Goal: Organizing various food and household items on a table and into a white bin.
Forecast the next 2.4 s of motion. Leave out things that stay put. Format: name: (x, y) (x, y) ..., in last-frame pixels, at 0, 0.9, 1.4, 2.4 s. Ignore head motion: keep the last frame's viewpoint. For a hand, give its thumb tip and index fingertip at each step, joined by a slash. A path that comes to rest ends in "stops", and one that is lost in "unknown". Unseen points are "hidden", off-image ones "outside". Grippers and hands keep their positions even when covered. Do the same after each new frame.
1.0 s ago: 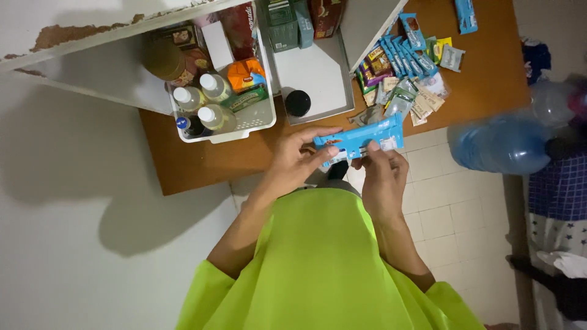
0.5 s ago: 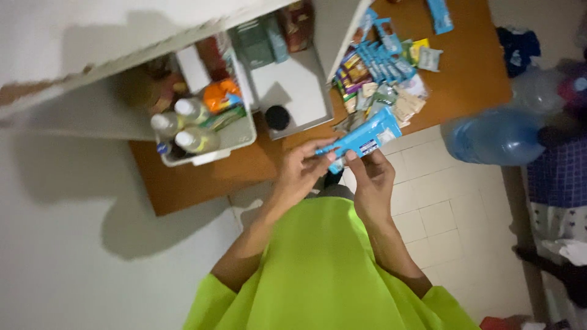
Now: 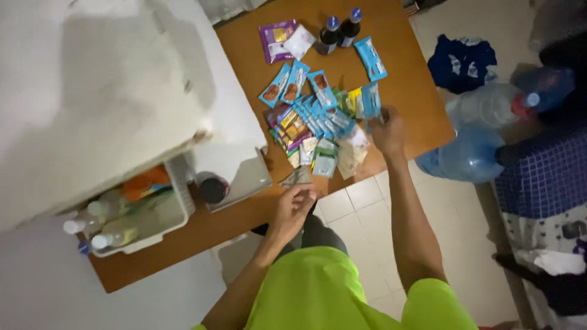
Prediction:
light blue snack packet: (371, 101) (372, 58) stops
light blue snack packet: (322, 90) (326, 91) (307, 210) (258, 243)
left hand: (313, 195)/(313, 187) (317, 177)/(317, 170) (282, 205)/(288, 186) (226, 275)/(234, 249)
right hand: (372, 118)/(376, 111) (328, 101)/(334, 91) (317, 209)/(307, 204) (260, 254)/(254, 249)

